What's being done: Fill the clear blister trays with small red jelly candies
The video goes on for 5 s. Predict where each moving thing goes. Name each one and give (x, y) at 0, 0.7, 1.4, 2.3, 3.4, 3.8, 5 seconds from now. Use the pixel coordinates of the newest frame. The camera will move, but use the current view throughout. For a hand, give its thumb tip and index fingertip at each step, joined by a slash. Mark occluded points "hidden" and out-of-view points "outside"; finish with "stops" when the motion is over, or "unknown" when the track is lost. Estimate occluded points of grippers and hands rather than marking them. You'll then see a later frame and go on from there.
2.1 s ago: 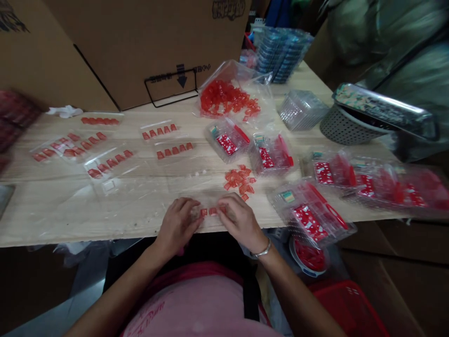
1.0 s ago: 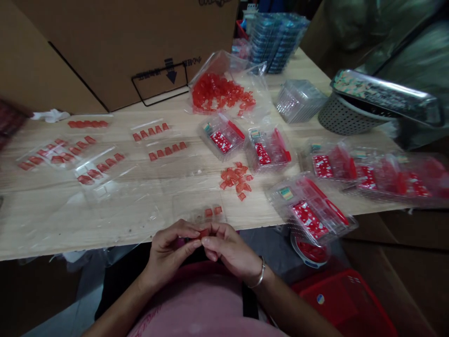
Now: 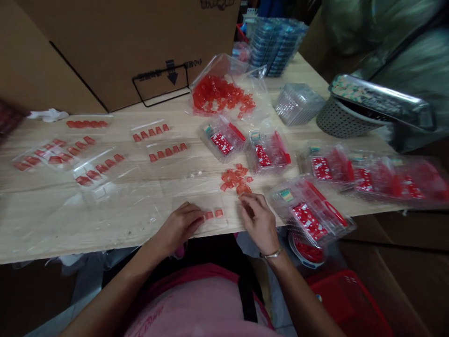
small red jelly candy: (203, 216) (207, 217) (212, 217) stops
small red jelly candy: (242, 197) (187, 224) (186, 225) hidden (202, 221) stops
left hand: (203, 219)/(210, 218) (178, 229)/(183, 220) (182, 231)/(189, 221) (168, 230)/(171, 225) (193, 226)/(201, 224) (197, 225)/(202, 225) (213, 216)/(216, 215)
right hand: (242, 207)/(237, 202) (195, 226)/(187, 228) (209, 206)/(203, 208) (172, 236)/(177, 237) (245, 199)/(241, 200) (246, 198)/(241, 195) (242, 196)/(241, 194)

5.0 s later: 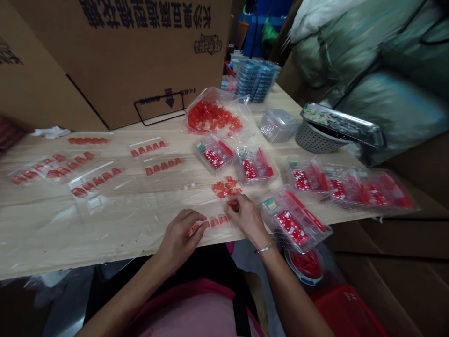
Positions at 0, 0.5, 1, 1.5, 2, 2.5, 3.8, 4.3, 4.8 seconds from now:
small red jelly candy: (228, 203) (207, 229) (189, 224) (188, 184) (196, 182) stops
small red jelly candy: hidden hidden hidden hidden (230, 188) (221, 196) (185, 189) (188, 190) hidden
left hand: (204, 226)/(207, 225) (209, 234)/(207, 230) (191, 216)/(192, 226) (181, 204)/(185, 209) (187, 191)/(191, 192) (208, 197)/(212, 194) (182, 210)/(181, 201) (181, 201)/(185, 193) (190, 189)/(193, 193)
right hand: (232, 207)/(231, 206) (208, 239)/(211, 238) (196, 226)/(194, 230) (193, 185)/(189, 187) (233, 191)/(227, 191) (224, 198)/(220, 197) (187, 189)/(184, 192) (191, 192)/(188, 194) (229, 181)/(223, 183)

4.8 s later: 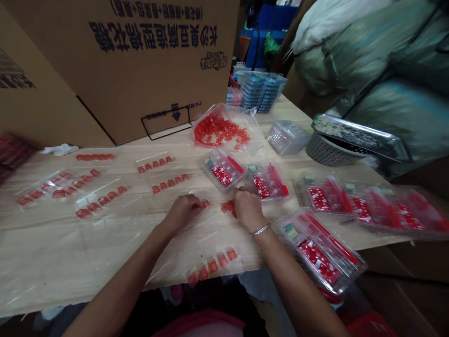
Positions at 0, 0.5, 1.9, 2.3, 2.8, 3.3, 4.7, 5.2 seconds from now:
small red jelly candy: hidden (222, 216) (193, 208) stops
small red jelly candy: hidden hidden (245, 219) (245, 221) (228, 233) (207, 254) (184, 213) (184, 213)
small red jelly candy: hidden hidden hidden hidden hidden hidden (216, 224) (197, 250)
left hand: (199, 207)/(203, 212) (205, 224)/(208, 212) (192, 212)/(195, 212) (194, 210)/(194, 214) (198, 217)/(200, 213) (211, 254)/(211, 252) (221, 230)/(220, 225) (203, 253)/(202, 248)
right hand: (241, 198)/(234, 200) (217, 219)/(218, 215) (249, 223)/(245, 221) (246, 226)/(239, 223) (232, 237)/(226, 232) (210, 257)/(207, 254) (219, 227)/(223, 223) (200, 251)/(200, 253)

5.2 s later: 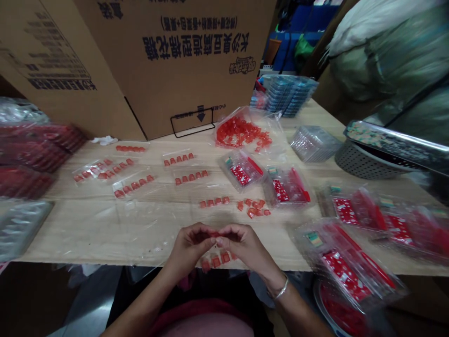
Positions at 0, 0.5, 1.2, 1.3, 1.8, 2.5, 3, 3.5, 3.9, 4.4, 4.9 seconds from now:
small red jelly candy: (215, 235) (214, 243) (210, 240) (210, 237) (207, 238) (198, 228) (195, 203) stops
small red jelly candy: hidden hidden hidden hidden hidden hidden hidden (238, 202) (199, 242) (171, 280) (174, 234)
left hand: (219, 240)/(218, 236) (217, 245)/(217, 242) (212, 239)/(212, 238) (213, 238)/(211, 238) (207, 240)/(208, 238) (203, 230)/(197, 230) (190, 208)/(195, 208) (196, 209)/(200, 206) (201, 244)/(200, 242) (170, 282)/(157, 280) (169, 246)/(171, 246)
right hand: (216, 239)/(215, 241) (222, 247)/(216, 251) (217, 242)/(211, 247) (216, 242)/(211, 248) (214, 241)/(209, 248) (201, 237)/(204, 237) (197, 207)/(193, 210) (241, 207)/(237, 209) (202, 244)/(202, 243) (180, 280)/(173, 281) (178, 237)/(177, 238)

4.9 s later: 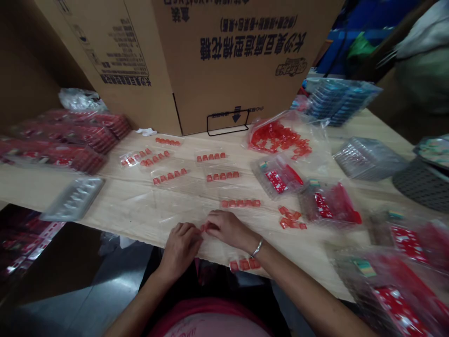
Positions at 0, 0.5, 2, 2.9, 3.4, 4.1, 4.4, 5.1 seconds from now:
small red jelly candy: (204, 227) hidden hidden (215, 228) stops
small red jelly candy: hidden hidden (275, 245) (215, 275) (196, 263) (194, 278) (197, 234) (210, 232)
left hand: (199, 236)/(201, 237) (200, 232)/(201, 226) (240, 239)/(240, 241) (219, 284)/(213, 280) (198, 254)/(201, 258) (198, 266)/(200, 279) (190, 236)/(192, 235) (209, 237)/(210, 231)
right hand: (208, 230)/(207, 230) (202, 227)/(201, 226) (271, 241)/(269, 246) (224, 275)/(217, 283) (198, 267)/(199, 265) (205, 281)/(201, 284) (201, 240)/(203, 239) (284, 214)/(279, 215)

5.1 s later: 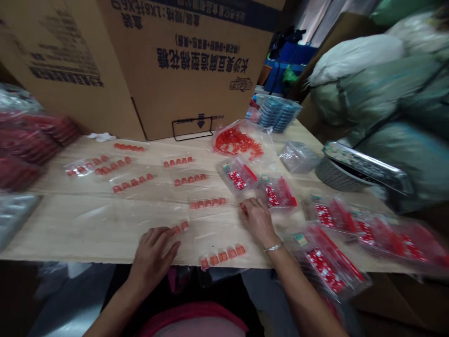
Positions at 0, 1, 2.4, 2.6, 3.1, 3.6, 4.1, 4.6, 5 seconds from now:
small red jelly candy: hidden hidden (249, 213) (249, 213) (249, 213) (249, 213) (247, 212) (205, 255) (200, 255)
left hand: (177, 243)/(179, 236) (166, 236)/(167, 237) (165, 247)/(162, 252) (165, 247)/(162, 251) (165, 242)/(167, 242) (166, 244)/(167, 247) (171, 245)/(177, 236) (210, 258)/(204, 255) (202, 258)/(200, 257)
right hand: (246, 210)/(242, 211) (248, 220)/(246, 210) (217, 243)/(214, 229) (217, 242)/(215, 229) (218, 242)/(216, 226) (230, 235)/(225, 228) (249, 214)/(246, 214) (206, 256)/(207, 256) (206, 259)/(202, 265)

